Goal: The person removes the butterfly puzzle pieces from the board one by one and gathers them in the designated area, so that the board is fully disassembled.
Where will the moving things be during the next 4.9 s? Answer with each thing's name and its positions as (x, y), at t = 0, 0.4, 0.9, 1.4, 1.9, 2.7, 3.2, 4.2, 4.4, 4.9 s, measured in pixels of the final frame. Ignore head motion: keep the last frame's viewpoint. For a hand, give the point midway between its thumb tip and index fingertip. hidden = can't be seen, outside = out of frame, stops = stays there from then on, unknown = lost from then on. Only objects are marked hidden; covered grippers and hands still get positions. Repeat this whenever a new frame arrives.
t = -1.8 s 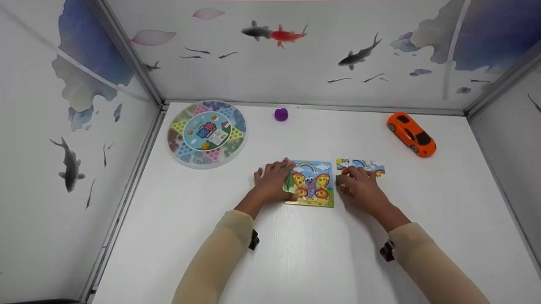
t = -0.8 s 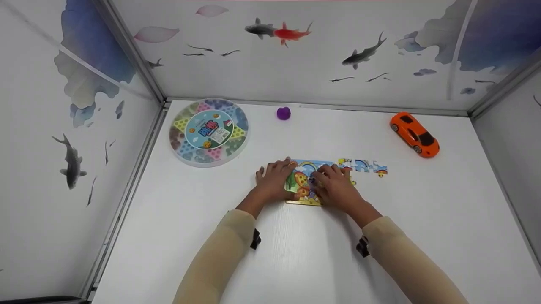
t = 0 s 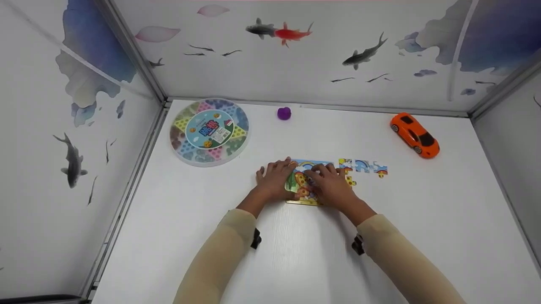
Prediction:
puzzle piece with purple butterfly face: (308, 182) (307, 181) (308, 182) (307, 181) (308, 182) (308, 182) (309, 182) (325, 182) (331, 183) (345, 184)
right hand: (309, 180) (308, 181) (309, 181) (309, 182) (309, 183) (308, 185) (309, 187) (328, 191) (333, 191) (345, 189)

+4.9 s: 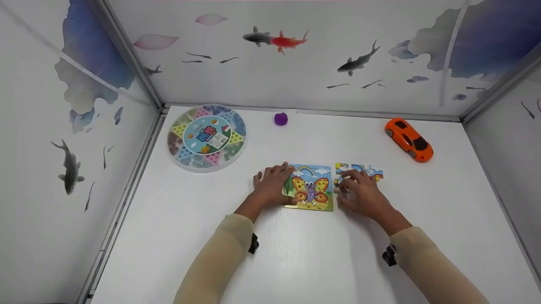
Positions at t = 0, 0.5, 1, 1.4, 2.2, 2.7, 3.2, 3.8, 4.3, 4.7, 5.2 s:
puzzle piece with purple butterfly face: (341, 188) (357, 188) stops
right hand: (342, 194) (354, 195) (359, 194) (358, 193) (359, 194) (359, 194) (359, 193) (354, 191) (333, 191) (325, 190) (320, 188)

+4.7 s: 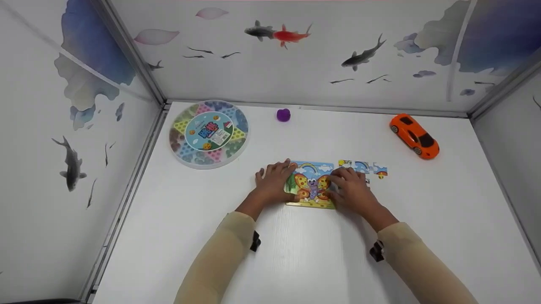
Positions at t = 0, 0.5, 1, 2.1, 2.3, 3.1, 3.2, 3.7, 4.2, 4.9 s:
puzzle piece with yellow wing: (325, 183) (325, 183) (323, 184) (324, 184) (324, 184) (325, 183) (326, 183) (332, 183) (345, 183) (376, 185)
right hand: (328, 187) (323, 185) (322, 185) (322, 186) (322, 186) (326, 185) (327, 185) (336, 189) (348, 189) (374, 189)

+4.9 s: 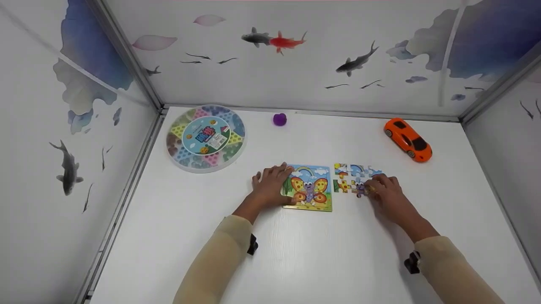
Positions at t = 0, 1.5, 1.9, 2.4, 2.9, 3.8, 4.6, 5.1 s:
right hand: (369, 192) (375, 192) (376, 192) (376, 192) (374, 193) (310, 198) (293, 198) (291, 200)

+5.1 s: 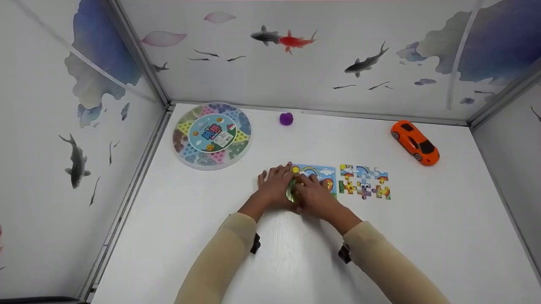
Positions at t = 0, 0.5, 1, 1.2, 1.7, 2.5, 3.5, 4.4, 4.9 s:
green corner puzzle piece: (292, 197) (293, 197) (292, 196) (291, 195) (292, 194) (302, 197) (340, 202) (347, 206) (347, 206)
right hand: (296, 200) (295, 198) (296, 198) (295, 198) (294, 200) (309, 201) (341, 209) (348, 213) (348, 213)

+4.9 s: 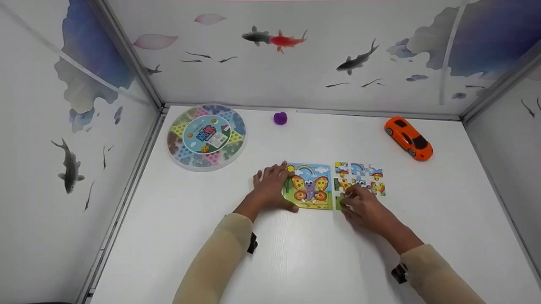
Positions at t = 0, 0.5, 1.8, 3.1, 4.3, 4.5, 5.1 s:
puzzle piece with butterfly tail: (309, 203) (309, 203) (306, 201) (304, 199) (308, 200) (313, 198) (334, 196)
right hand: (343, 210) (342, 208) (307, 198) (307, 195) (310, 198) (314, 197) (338, 200)

